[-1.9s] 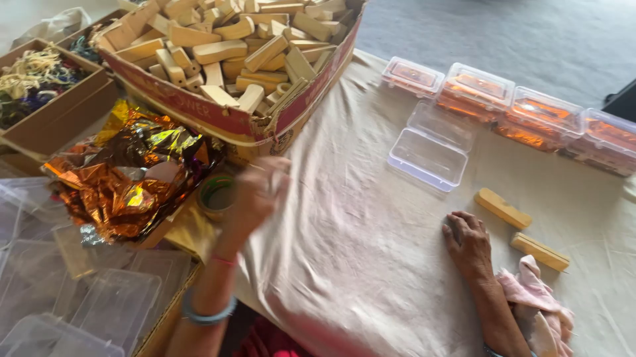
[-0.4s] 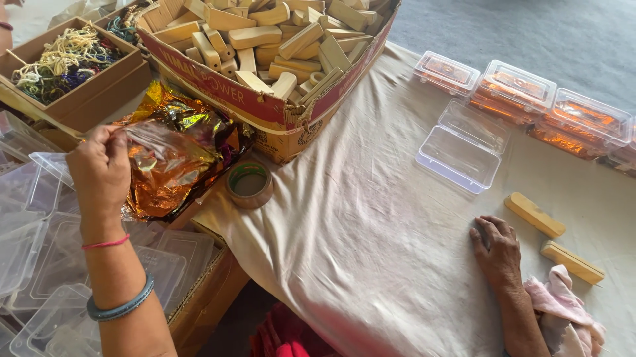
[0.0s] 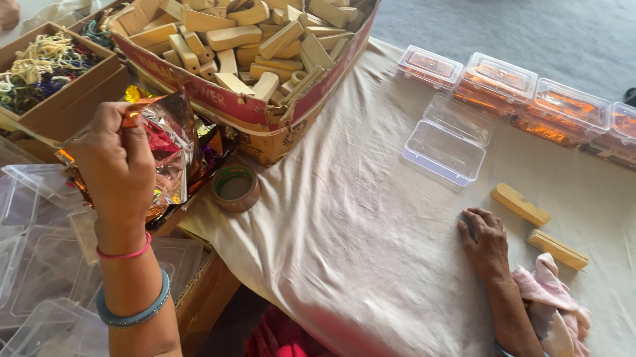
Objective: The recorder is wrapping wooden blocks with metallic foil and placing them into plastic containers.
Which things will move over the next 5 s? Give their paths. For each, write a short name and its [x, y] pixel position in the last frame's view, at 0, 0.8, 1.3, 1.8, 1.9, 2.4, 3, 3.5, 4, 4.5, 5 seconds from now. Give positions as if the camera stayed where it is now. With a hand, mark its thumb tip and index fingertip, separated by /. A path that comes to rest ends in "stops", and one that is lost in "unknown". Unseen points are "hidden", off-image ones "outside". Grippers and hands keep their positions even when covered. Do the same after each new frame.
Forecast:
orange and silver foil sheet: [162, 149] [442, 222] [435, 216] [411, 223] [417, 217] [407, 226] [427, 229] [421, 225] [419, 226] [420, 228] [420, 232]
rounded wooden block: [520, 204] [520, 204] [520, 204] [520, 204] [520, 204] [520, 204] [517, 201] [445, 199] [433, 205] [431, 212] [431, 212]
left hand: [135, 112]/[137, 111] [425, 202]/[437, 201] [401, 195]/[415, 194] [369, 197]/[380, 196] [365, 201]/[372, 206] [387, 190]/[388, 174] [432, 243]/[436, 207] [431, 242]/[429, 198] [406, 211]/[420, 189] [421, 285]/[433, 249] [421, 275]/[428, 247]
right hand: [462, 224]/[465, 212] [465, 215]/[445, 209] [463, 219]/[465, 198] [474, 214]/[472, 210] [482, 211]/[477, 207] [446, 195]/[448, 190] [513, 210]/[525, 187] [443, 209]/[450, 194] [430, 213]/[441, 197] [453, 208]/[471, 196] [452, 205]/[456, 201]

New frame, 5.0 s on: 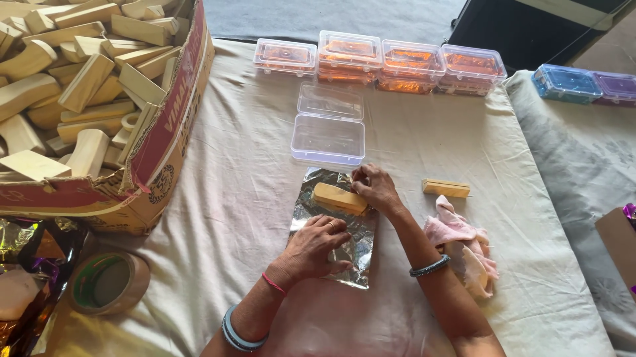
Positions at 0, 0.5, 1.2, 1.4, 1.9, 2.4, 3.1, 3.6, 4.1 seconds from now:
orange and silver foil sheet: [336, 224] [337, 230] [334, 238] [334, 234] [336, 234] [334, 235] [344, 219] stops
rounded wooden block: [339, 198] [334, 197] [336, 210] [336, 211] hidden hidden hidden hidden hidden
left hand: [352, 268]/[348, 238] [354, 268]/[352, 238] [335, 223]/[335, 194] [326, 218]/[329, 202] [318, 215]/[322, 208] [316, 203]/[302, 211] [330, 213]/[327, 189] [328, 214]/[320, 186] [326, 218]/[324, 183]
right hand: [353, 184]/[355, 179] [346, 192]/[345, 185] [355, 219]/[345, 205] [353, 222]/[344, 209] [354, 215]/[359, 197] [355, 216]/[359, 197] [361, 212]/[365, 194] [362, 212]/[365, 186] [363, 214]/[362, 196]

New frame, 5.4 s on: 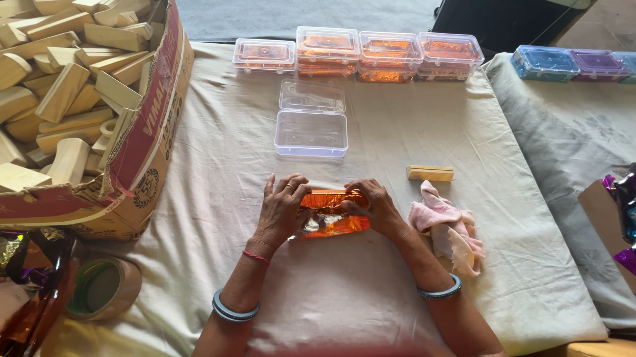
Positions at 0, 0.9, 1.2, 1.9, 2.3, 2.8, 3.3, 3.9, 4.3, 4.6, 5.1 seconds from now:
orange and silver foil sheet: [329, 212] [326, 209] [325, 208] [326, 210] [322, 213] [318, 218] [310, 215] [303, 123] [302, 127] [302, 127] [311, 127]
left hand: [312, 212]/[309, 190] [307, 204]/[305, 197] [299, 212]/[306, 191] [309, 217]/[305, 201] [308, 215]/[304, 207] [306, 230]/[306, 209] [298, 207]/[291, 188] [284, 189]/[280, 176] [286, 192]/[284, 178] stops
right hand: [343, 204]/[347, 188] [344, 208]/[346, 199] [343, 214]/[342, 193] [338, 213]/[337, 193] [336, 216]/[336, 204] [333, 232]/[331, 210] [331, 224]/[328, 206] [327, 134]/[325, 118] [322, 136]/[322, 122] [325, 137]/[319, 118] [342, 136]/[342, 127]

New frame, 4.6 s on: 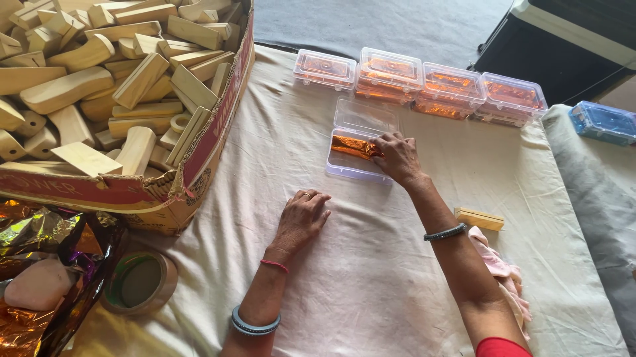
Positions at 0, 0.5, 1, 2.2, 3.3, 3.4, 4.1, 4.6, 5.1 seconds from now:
orange and silver foil sheet: [355, 148] [362, 149] [363, 148] [370, 148] stops
orange and silver foil sheet: hidden hidden hidden outside outside outside outside outside [5, 330]
grooved wooden block: [479, 219] [479, 219] [479, 219] [435, 212] [383, 231] stops
left hand: [329, 212]/[328, 198] [329, 212]/[329, 199] [328, 212]/[328, 198] [352, 265]/[352, 233] [24, 275]/[10, 278] [29, 273]/[15, 281] [40, 289]/[33, 286] [69, 302]/[43, 301] [23, 285]/[27, 287]
right hand: [372, 160]/[369, 139] [389, 162]/[390, 152] [392, 159]/[395, 152] [430, 220]/[436, 206] [387, 239]/[387, 218] stops

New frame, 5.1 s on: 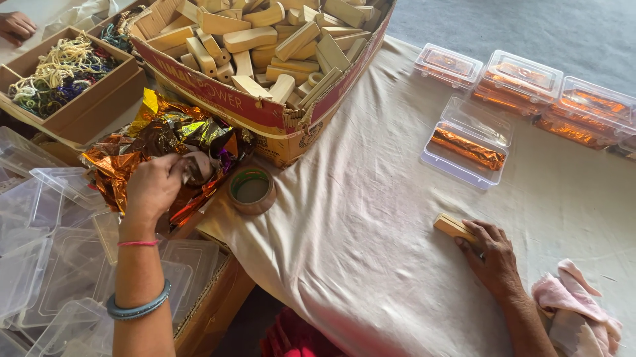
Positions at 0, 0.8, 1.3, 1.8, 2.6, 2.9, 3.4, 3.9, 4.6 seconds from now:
orange and silver foil sheet: [169, 183] [402, 208] [468, 228] [432, 237] [420, 249] [419, 242] [424, 245] [418, 241] [429, 232]
grooved wooden block: [457, 230] [475, 236] [475, 236] [475, 236] [475, 236] [475, 236] [475, 236] [471, 235] [505, 226]
left hand: [183, 162]/[183, 165] [429, 222]/[435, 222] [437, 192]/[444, 205] [406, 168]/[420, 175] [404, 188]/[402, 188] [400, 177]/[398, 159] [427, 238]/[415, 236] [436, 256]/[436, 222] [448, 257]/[455, 225]
right hand: [459, 241]/[464, 222] [457, 240]/[477, 218] [466, 247]/[462, 227] [469, 241]/[458, 232] [451, 238]/[452, 238] [449, 243]/[455, 243] [452, 243]/[452, 234] [452, 239]/[457, 242] [499, 241]/[516, 235]

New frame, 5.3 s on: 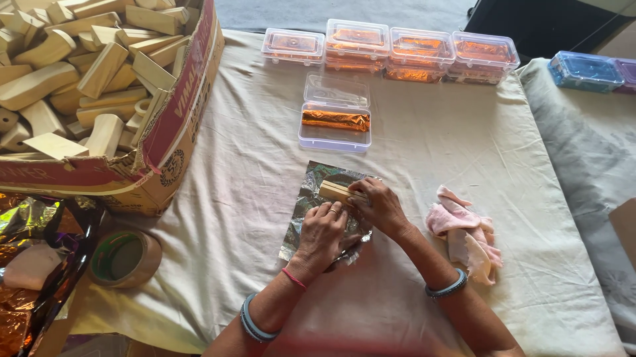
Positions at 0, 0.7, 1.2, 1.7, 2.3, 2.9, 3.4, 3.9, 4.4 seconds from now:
orange and silver foil sheet: [328, 214] [326, 213] [329, 213] [328, 215] [329, 209] [335, 203] [330, 199] [337, 233] [342, 222]
left hand: [361, 238]/[345, 209] [358, 235]/[343, 212] [356, 237]/[345, 207] [345, 232]/[344, 211] [316, 177]/[322, 150] [318, 174]/[321, 150] [304, 191]/[303, 191] [336, 202]/[339, 189] [331, 212]/[336, 196]
right hand: [349, 201]/[352, 189] [345, 200]/[346, 186] [344, 180]/[353, 166] [346, 197]/[346, 190] [347, 203]/[344, 191] [349, 202]/[346, 193] [347, 207]/[348, 195] [352, 206]/[351, 198] [379, 209]/[378, 204]

